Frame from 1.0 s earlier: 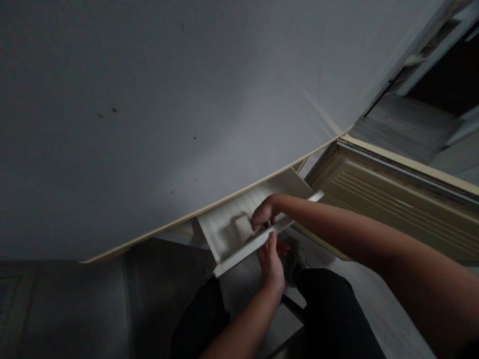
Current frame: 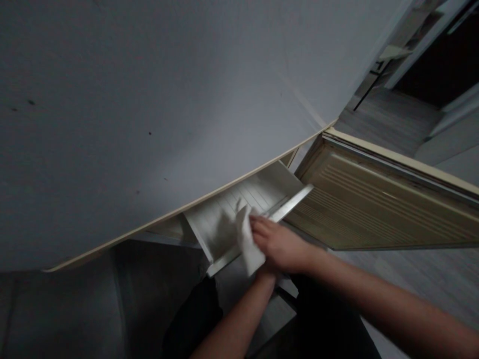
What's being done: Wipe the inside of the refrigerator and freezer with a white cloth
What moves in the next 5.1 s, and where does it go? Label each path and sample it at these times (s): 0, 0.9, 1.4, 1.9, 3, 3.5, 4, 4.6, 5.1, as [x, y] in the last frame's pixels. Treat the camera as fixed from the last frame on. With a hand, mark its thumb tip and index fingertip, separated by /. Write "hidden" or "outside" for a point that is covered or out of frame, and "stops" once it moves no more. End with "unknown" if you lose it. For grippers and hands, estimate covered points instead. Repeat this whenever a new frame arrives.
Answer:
white cloth: [248, 239] [311, 205] [290, 216] [263, 231] [262, 243] [320, 195] [301, 204] [282, 214] [261, 222]
white ribbed freezer drawer: [241, 212] [242, 212] [247, 204] [257, 196] [257, 200] [258, 202] [249, 205] [235, 177] [235, 179]
left hand: [280, 229]/[282, 238] [283, 240]/[285, 234] [257, 243]/[249, 228] [250, 236]/[248, 223] [266, 249]/[255, 227] [280, 251]/[277, 226] [266, 241]/[271, 221] [249, 203]/[246, 185] [253, 218]/[248, 216]
right hand: [254, 252]/[246, 240] [307, 218]/[302, 211] unknown

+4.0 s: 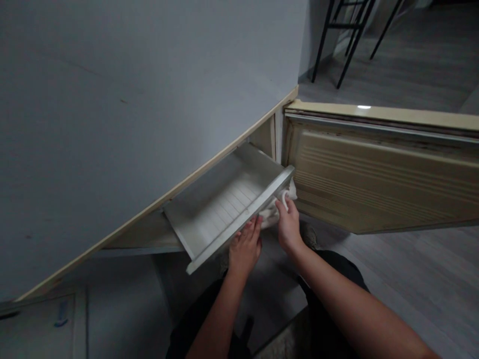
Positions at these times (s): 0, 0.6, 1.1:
white cloth: [284, 196] [266, 210] [246, 221]
white ribbed freezer drawer: [228, 206] [212, 181] [212, 183]
left hand: [258, 238]/[258, 218] [236, 202]/[230, 185] [236, 219]/[236, 216]

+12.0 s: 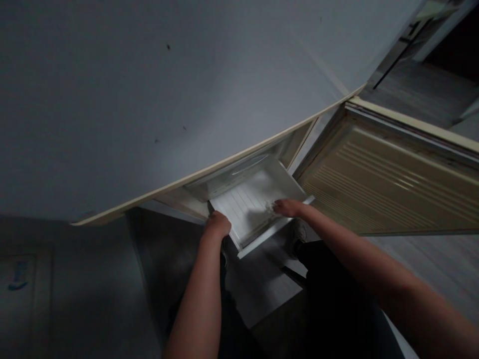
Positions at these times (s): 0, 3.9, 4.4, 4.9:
white cloth: [272, 209] hidden hidden [220, 201]
white ribbed freezer drawer: [256, 204] [236, 191] stops
left hand: [224, 225]/[216, 217] [235, 227]/[235, 229] [234, 228]/[234, 231] unknown

